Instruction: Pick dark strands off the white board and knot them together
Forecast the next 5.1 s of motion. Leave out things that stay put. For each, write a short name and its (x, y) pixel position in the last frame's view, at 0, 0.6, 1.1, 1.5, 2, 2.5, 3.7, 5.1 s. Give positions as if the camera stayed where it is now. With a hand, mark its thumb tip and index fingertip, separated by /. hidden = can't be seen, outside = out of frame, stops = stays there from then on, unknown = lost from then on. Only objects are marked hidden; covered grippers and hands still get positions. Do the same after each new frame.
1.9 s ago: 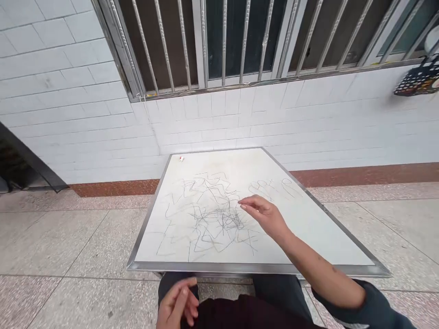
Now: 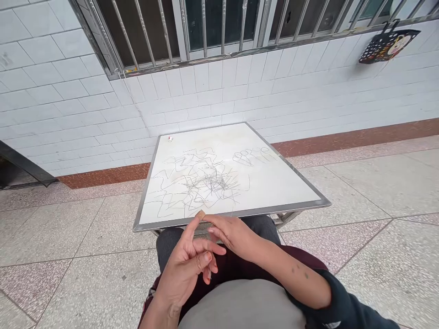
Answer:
thin thread strand: hidden hidden (196, 227) (204, 234) (201, 232) (202, 228) (199, 236) (200, 239)
left hand: (212, 251)/(200, 215) (204, 248)/(187, 213) (200, 239)/(178, 212) (196, 235)/(172, 213) (197, 231)/(174, 211) (198, 231)/(177, 210) (196, 231)/(182, 209) (196, 231)/(184, 211)
right hand: (211, 230)/(200, 222) (218, 227)/(210, 227) (217, 227)/(205, 224) (210, 234)/(197, 220) (205, 237)/(198, 219) (206, 234)/(197, 224) (201, 236)/(204, 245) (203, 243)/(199, 243)

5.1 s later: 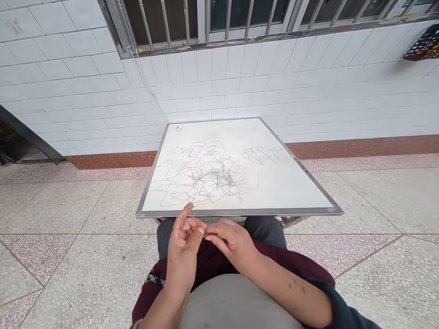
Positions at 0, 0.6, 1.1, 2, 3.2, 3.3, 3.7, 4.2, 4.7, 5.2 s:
thin thread strand: (204, 234) (205, 230) (206, 230) (209, 229) (221, 250) (222, 249) (218, 249) (216, 251) (219, 252) (218, 256)
left hand: (202, 225)/(190, 204) (192, 221)/(196, 207) (198, 220)/(201, 207) (203, 226)/(201, 206) (213, 233)/(207, 214) (214, 234)/(207, 214) (212, 233)/(205, 212) (214, 237)/(208, 214) stops
right hand: (207, 238)/(203, 237) (214, 230)/(205, 226) (213, 231)/(205, 230) (212, 239)/(211, 224) (223, 214)/(221, 220) (222, 214)/(221, 220) (222, 219)/(219, 227) (220, 220)/(217, 234) (219, 220)/(213, 230) (221, 220)/(210, 226)

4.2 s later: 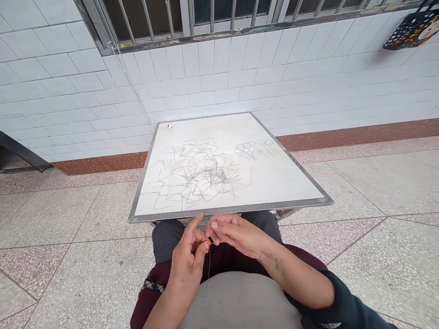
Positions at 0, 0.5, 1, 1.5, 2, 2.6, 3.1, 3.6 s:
thin thread strand: (209, 255) (213, 256) (211, 260) (212, 261) (214, 262) (213, 261) (198, 234) (203, 226)
left hand: (207, 240)/(201, 216) (209, 242)/(203, 216) (207, 242)/(203, 217) (209, 243)/(202, 218) (211, 245)/(208, 221) (210, 245)/(206, 220) (187, 222)/(175, 206) (196, 218)/(189, 204)
right hand: (212, 223)/(210, 237) (211, 222)/(206, 233) (213, 222)/(202, 229) (212, 224)/(206, 229) (215, 225)/(214, 226) (212, 224)/(209, 229) (204, 239)/(203, 237) (211, 228)/(206, 231)

